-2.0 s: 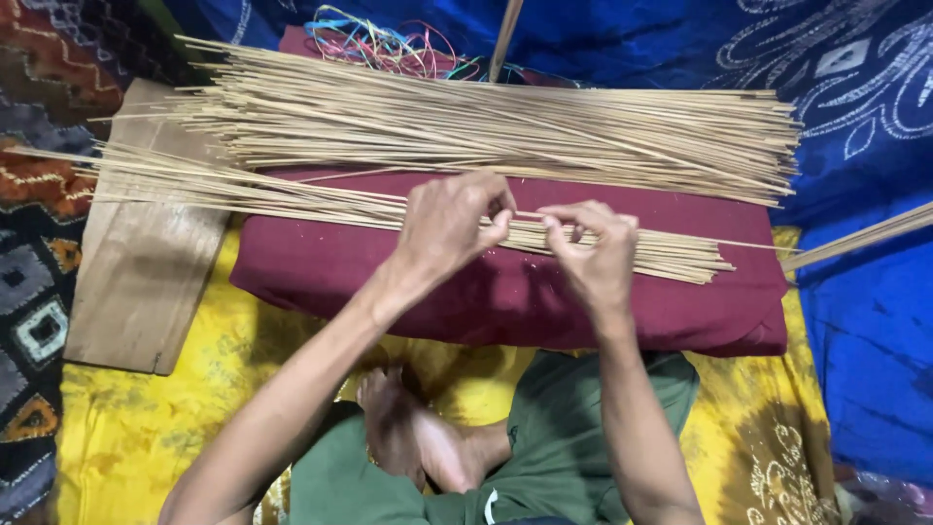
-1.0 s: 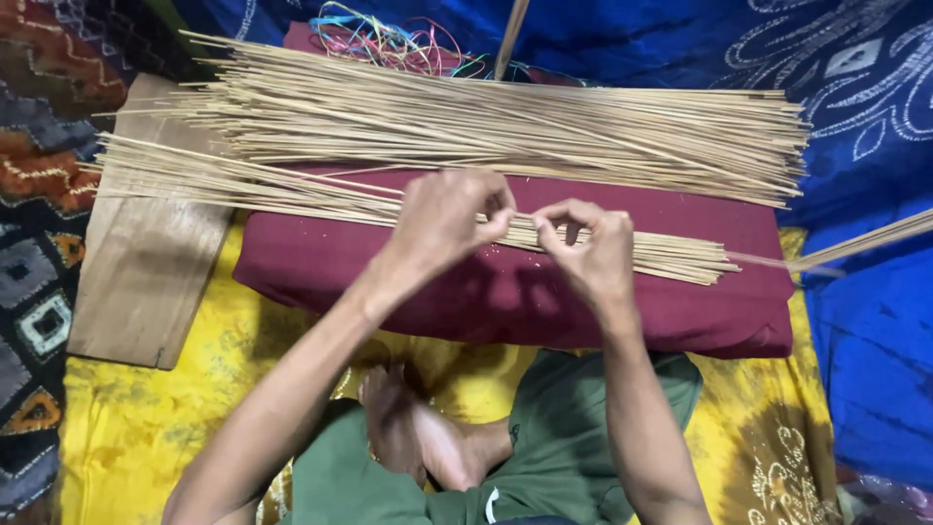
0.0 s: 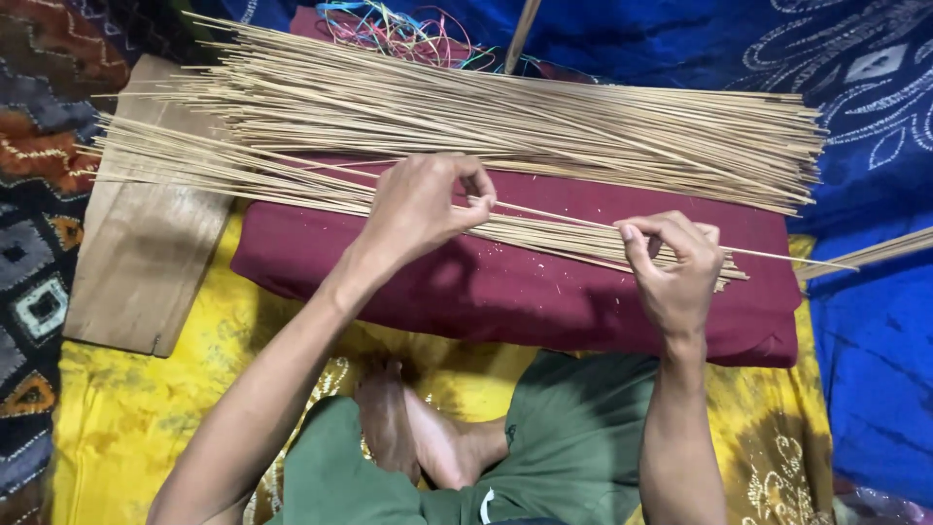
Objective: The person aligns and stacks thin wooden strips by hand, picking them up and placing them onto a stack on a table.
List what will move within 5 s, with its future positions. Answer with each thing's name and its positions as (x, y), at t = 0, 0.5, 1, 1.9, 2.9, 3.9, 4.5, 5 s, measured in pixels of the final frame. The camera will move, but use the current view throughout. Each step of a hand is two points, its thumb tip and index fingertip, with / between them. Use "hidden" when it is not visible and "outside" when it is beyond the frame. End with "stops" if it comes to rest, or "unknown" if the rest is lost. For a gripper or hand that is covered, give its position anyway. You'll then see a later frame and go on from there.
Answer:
thin wooden strip: (488, 201) (474, 198) (477, 205) (404, 197) (370, 180) (346, 139) (371, 167) (408, 161)
left hand: (483, 202)/(480, 201) (455, 196)/(447, 197) (449, 206)/(442, 203) (515, 226)/(512, 215) (524, 225)/(521, 218) (491, 180)/(485, 173) (473, 191)/(476, 182) (492, 175)/(499, 162)
right hand: (622, 228)/(617, 223) (630, 235)/(628, 233) (627, 237)/(628, 234) (573, 243)/(561, 226) (549, 239)/(546, 230) (606, 213)/(598, 212) (553, 212)/(542, 202) (543, 189)/(532, 183)

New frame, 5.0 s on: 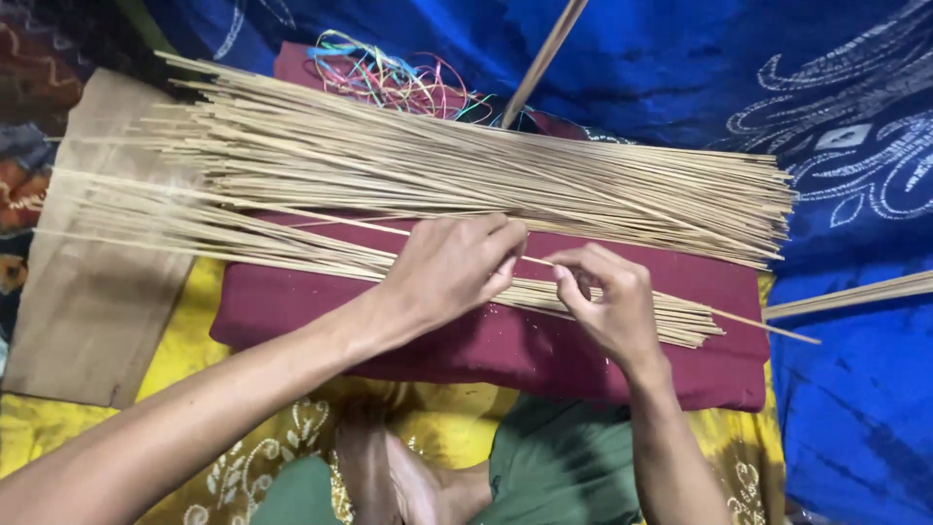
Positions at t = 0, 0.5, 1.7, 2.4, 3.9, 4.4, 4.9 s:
thin wooden strip: (415, 236) (471, 229) (425, 233) (362, 229) (353, 231) (419, 246) (463, 262)
left hand: (506, 260)/(513, 245) (507, 245)/(510, 239) (514, 257)/(511, 253) (491, 257)/(490, 251) (476, 251)/(475, 247) (474, 260)/(476, 256) (499, 274)/(499, 266)
right hand: (554, 271)/(543, 264) (587, 264)/(577, 260) (572, 269)/(564, 260) (583, 275)/(579, 267) (648, 288)/(639, 276) (630, 289)/(623, 282) (578, 293)/(570, 284)

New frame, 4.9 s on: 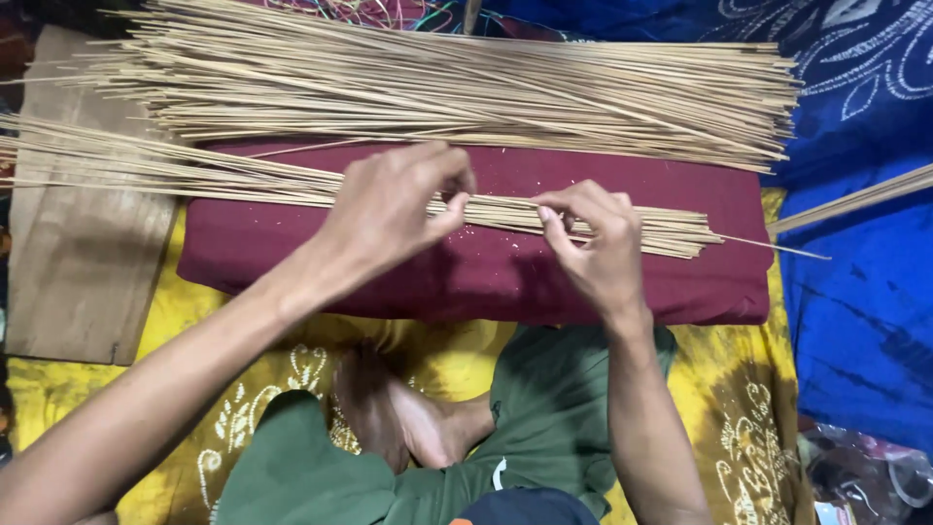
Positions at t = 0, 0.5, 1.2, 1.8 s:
thin wooden strip: (415, 190) (494, 185) (483, 199) (421, 178)
left hand: (455, 201)/(455, 192) (444, 185)/(438, 180) (461, 200)/(454, 201) (409, 180)/(401, 178)
right hand: (539, 213)/(528, 203) (554, 203)/(546, 193) (515, 209)/(508, 202) (587, 211)/(575, 201)

